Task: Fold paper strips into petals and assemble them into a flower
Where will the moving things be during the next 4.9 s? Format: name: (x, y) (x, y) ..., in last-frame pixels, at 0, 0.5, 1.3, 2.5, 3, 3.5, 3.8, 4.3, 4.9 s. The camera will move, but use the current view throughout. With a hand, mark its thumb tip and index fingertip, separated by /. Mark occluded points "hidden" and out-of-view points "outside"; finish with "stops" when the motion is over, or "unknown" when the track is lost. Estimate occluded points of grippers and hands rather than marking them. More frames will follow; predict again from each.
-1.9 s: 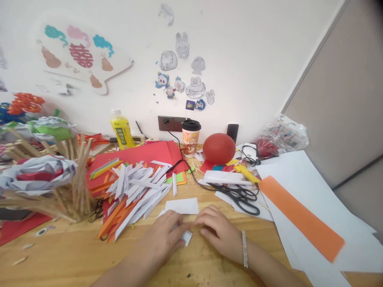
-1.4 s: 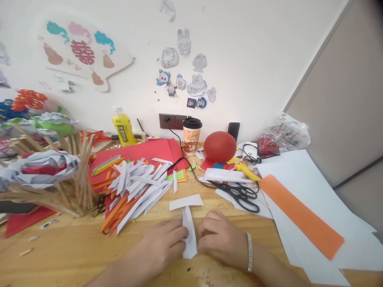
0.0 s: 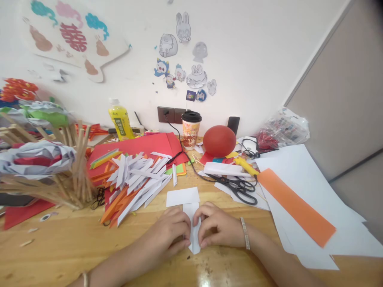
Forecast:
white paper piece: (193, 229) (192, 222) (193, 220) (193, 224) (193, 223) (193, 222) (197, 222) (188, 223) (192, 212)
left hand: (189, 240)/(190, 245) (190, 231)/(189, 237) (190, 229)/(189, 233) (188, 228)/(185, 236) (186, 231)/(186, 229) (176, 214)/(185, 206) (178, 242)/(194, 245) (175, 228)/(195, 215) (181, 228)/(189, 228)
right hand: (199, 253)/(198, 245) (194, 236)/(198, 234) (192, 244)/(196, 230) (196, 249)/(198, 233) (202, 229)/(199, 225) (202, 245)/(196, 227) (210, 212)/(209, 197) (192, 228)/(193, 233) (199, 214)/(198, 218)

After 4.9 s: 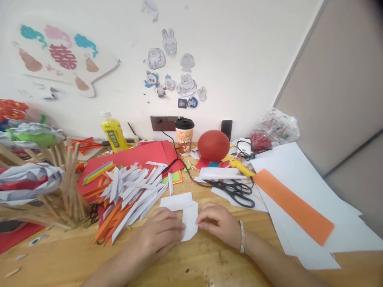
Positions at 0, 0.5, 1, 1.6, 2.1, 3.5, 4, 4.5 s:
left hand: (179, 240)/(187, 239) (182, 238)/(185, 246) (184, 242)/(185, 252) (184, 232)/(182, 236) (186, 228)/(183, 234) (185, 228)/(180, 233) (170, 229)/(183, 224) (179, 226)/(178, 233)
right hand: (196, 224)/(196, 227) (193, 241)/(194, 241) (194, 236)/(196, 240) (192, 235)/(195, 232) (191, 232)/(194, 229) (191, 233)/(192, 218) (206, 225)/(198, 225) (200, 225)/(201, 231)

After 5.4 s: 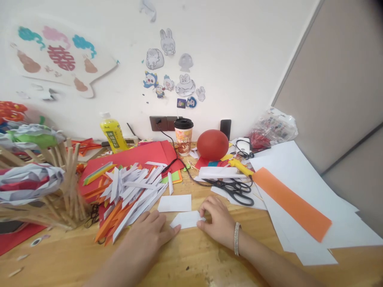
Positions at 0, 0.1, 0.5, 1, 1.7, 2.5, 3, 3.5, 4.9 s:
white paper piece: (187, 220) (187, 220) (180, 235) (187, 224) (187, 221) (187, 220) (188, 222) (189, 221) (186, 222)
left hand: (168, 230)/(182, 226) (167, 233)/(179, 230) (178, 240)/(181, 215) (180, 232)/(183, 221) (175, 223)/(175, 231) (179, 226)/(183, 230) (176, 227)/(183, 226) (180, 218)/(181, 226) (174, 226)/(173, 232)
right hand: (201, 223)/(201, 219) (201, 223)/(197, 216) (185, 283)/(177, 250) (197, 225)/(197, 222) (200, 221)/(201, 223) (199, 223)/(191, 224) (200, 226)/(196, 231) (198, 217)/(199, 222) (196, 216)/(198, 220)

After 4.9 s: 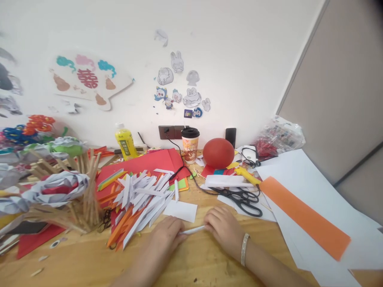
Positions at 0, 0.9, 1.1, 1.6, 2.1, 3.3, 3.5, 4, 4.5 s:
white paper piece: (193, 230) (166, 188) stops
white paper piece: (180, 210) (193, 222) (192, 226) (190, 227) (195, 225) (197, 228) (198, 228) (197, 227) (196, 234)
left hand: (182, 234)/(181, 240) (182, 227)/(189, 215) (187, 231)/(190, 230) (192, 255)/(203, 250) (195, 259)/(207, 243) (194, 271)/(207, 239) (191, 271)/(206, 239) (177, 237)/(183, 231) (191, 240)/(191, 245)
right hand: (204, 225)/(205, 229) (198, 244)/(195, 222) (196, 244)/(194, 227) (204, 229)/(204, 236) (208, 228)/(208, 234) (204, 228)/(206, 228) (206, 230)/(208, 225) (212, 232)/(212, 224) (205, 231)/(198, 239)

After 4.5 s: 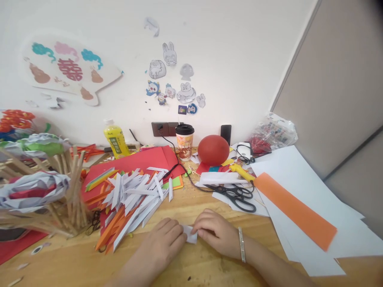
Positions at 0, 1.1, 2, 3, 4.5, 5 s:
white paper piece: (190, 234) (189, 232) (185, 224) (185, 221) (188, 216) (189, 222)
left hand: (185, 239)/(185, 244) (185, 247)/(189, 254) (186, 235)/(183, 243) (185, 231)/(183, 237) (173, 232)/(184, 229) (181, 237)/(187, 237)
right hand: (199, 230)/(191, 238) (194, 248)/(197, 247) (192, 235)/(195, 235) (195, 227)/(198, 227) (195, 227)/(196, 224) (193, 229)/(190, 234)

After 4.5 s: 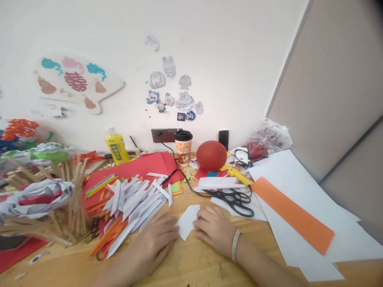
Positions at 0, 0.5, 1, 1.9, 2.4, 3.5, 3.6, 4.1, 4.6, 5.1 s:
white paper piece: (187, 222) (188, 228) (187, 229) (188, 230) (189, 231) (192, 238) (189, 234) (188, 234) (187, 229) (187, 229)
left hand: (172, 238)/(183, 235) (180, 243)/(187, 244) (181, 243)/(186, 249) (188, 240)/(183, 244) (186, 240)/(183, 243) (196, 277)/(189, 256) (191, 265)/(182, 253) (176, 247)/(178, 257) (176, 240)/(177, 250) (176, 236)/(175, 248)
right hand: (195, 233)/(195, 230) (192, 235)/(189, 240) (193, 240)/(193, 244) (195, 239)/(196, 241) (196, 238)/(195, 235) (202, 224)/(193, 223) (202, 226)/(196, 229) (196, 239)/(200, 234) (201, 226)/(199, 229) (199, 229)/(200, 236)

